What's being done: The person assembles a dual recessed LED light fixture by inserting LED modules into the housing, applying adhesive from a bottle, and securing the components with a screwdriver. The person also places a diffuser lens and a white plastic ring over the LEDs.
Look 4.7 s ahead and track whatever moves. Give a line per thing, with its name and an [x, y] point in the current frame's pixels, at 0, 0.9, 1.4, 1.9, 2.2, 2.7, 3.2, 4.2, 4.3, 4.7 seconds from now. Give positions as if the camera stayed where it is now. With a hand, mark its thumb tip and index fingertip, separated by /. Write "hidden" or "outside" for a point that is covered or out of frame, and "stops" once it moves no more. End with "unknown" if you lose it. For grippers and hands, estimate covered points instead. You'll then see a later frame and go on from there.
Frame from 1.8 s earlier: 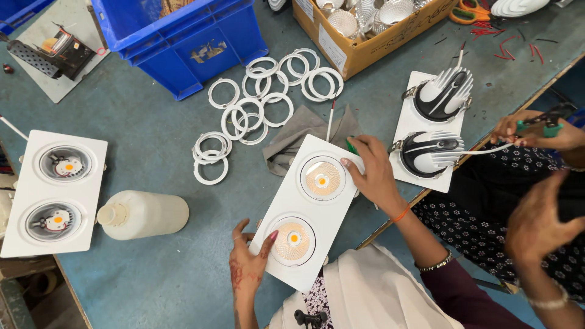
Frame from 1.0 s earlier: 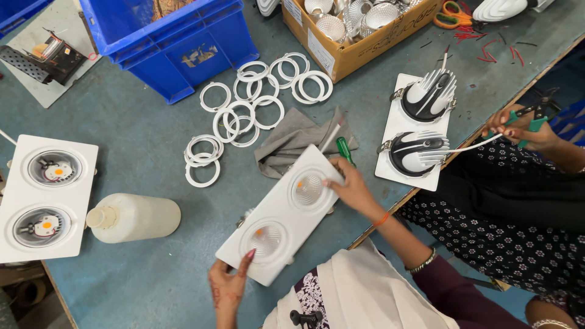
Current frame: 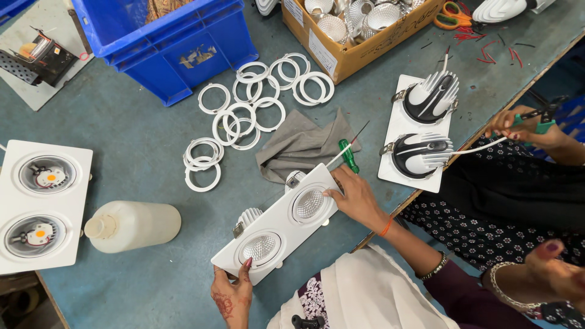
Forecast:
white dual LED fixture with reflectors: [280, 224] [280, 225] [278, 225] [280, 222] [280, 223] [280, 228] [273, 238] [281, 241] stops
green-handled screwdriver: [352, 164] [352, 164] [352, 164] [352, 164] [352, 164] [352, 164] [352, 164] [345, 172] [345, 172] [340, 174]
left hand: [250, 261]/[233, 263] [238, 252]/[209, 242] [292, 215]/[277, 200] [298, 216]/[277, 203] [298, 215]/[279, 203] [297, 216]/[283, 206] [275, 191]/[267, 203] [275, 199]/[271, 214] stops
right hand: [323, 192]/[328, 174] [311, 194]/[312, 157] [311, 204]/[322, 161] [325, 210]/[333, 193] [323, 209]/[335, 193] [322, 213]/[335, 197] [321, 206]/[327, 188] [347, 173]/[357, 166] [348, 177]/[358, 170] [354, 180]/[361, 178]

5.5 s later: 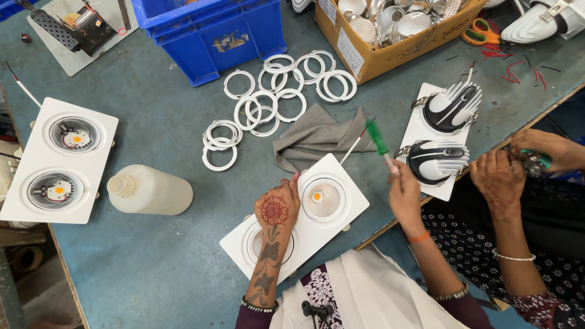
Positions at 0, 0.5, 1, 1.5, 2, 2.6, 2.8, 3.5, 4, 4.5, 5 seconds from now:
green-handled screwdriver: [383, 150] [350, 209] [338, 205] [337, 207] [374, 186] [385, 217] [380, 214] [360, 199] [338, 208] [340, 202] [350, 194]
left hand: [296, 177]/[288, 191] [295, 176]/[287, 189] [294, 175]/[287, 189] [294, 175]/[287, 190] [316, 191]/[287, 193] [313, 188]/[289, 190] [312, 187]/[288, 191] [312, 188]/[289, 190] [292, 178]/[288, 188] stops
right hand: [394, 168]/[392, 163] [365, 220]/[365, 214] [367, 220]/[351, 199] [364, 221]/[347, 199] [386, 205]/[383, 185] [400, 227]/[390, 204] [401, 231]/[389, 206] [381, 218]/[370, 194] [367, 226]/[350, 201] [367, 220]/[350, 196] [370, 214]/[359, 189]

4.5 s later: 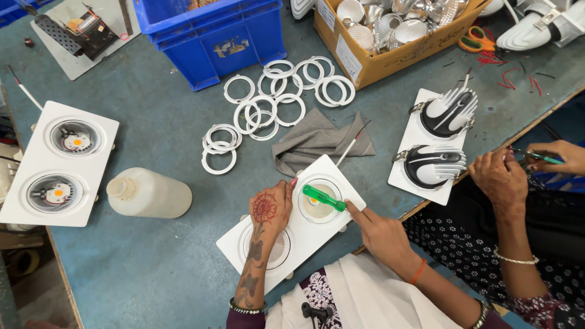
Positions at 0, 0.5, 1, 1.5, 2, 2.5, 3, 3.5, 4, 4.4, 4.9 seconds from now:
white dual LED fixture with reflectors: [292, 225] [293, 224] [292, 223] [297, 225] [298, 225] [299, 229] [261, 229] [273, 227] [269, 224] [264, 216] [262, 215]
green-handled screwdriver: [338, 206] [348, 198] [338, 216] [338, 223] [317, 224] [367, 173] [346, 183] [334, 177] stops
left hand: [291, 182]/[285, 192] [295, 182]/[287, 194] [293, 181]/[286, 193] [297, 186]/[291, 193] [295, 189]/[293, 193] [300, 195]/[290, 200] [259, 204]/[253, 202] [225, 266]/[194, 261] [225, 268]/[219, 267] [214, 252]/[207, 247] [214, 251]/[206, 245]
right hand: [365, 225]/[348, 200] [368, 218]/[357, 193] [360, 228]/[343, 208] [358, 234]/[341, 217] [347, 237]/[319, 223] [375, 199]/[370, 185] [355, 195]/[351, 180] [301, 190]/[300, 167] [298, 181]/[300, 167] [290, 176]/[296, 163] [289, 173]/[291, 155]

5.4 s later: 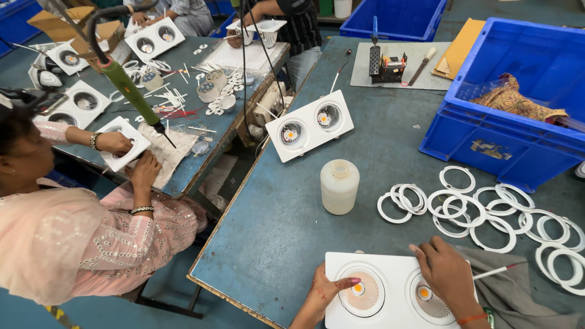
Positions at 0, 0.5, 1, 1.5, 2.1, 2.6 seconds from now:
white dual LED fixture with reflectors: [399, 293] [398, 305] [408, 315] [424, 298] outside outside
grey cloth: [510, 289] [510, 289] [510, 289] [510, 268] [475, 255] [475, 255]
left hand: [359, 280]/[349, 266] [363, 297]/[355, 272] [374, 308]/[368, 276] [416, 286]/[405, 262] [569, 320]/[552, 302] outside/[584, 302]
right hand: [415, 249]/[423, 253] [450, 257]/[451, 251] outside [514, 315]/[547, 304] outside outside

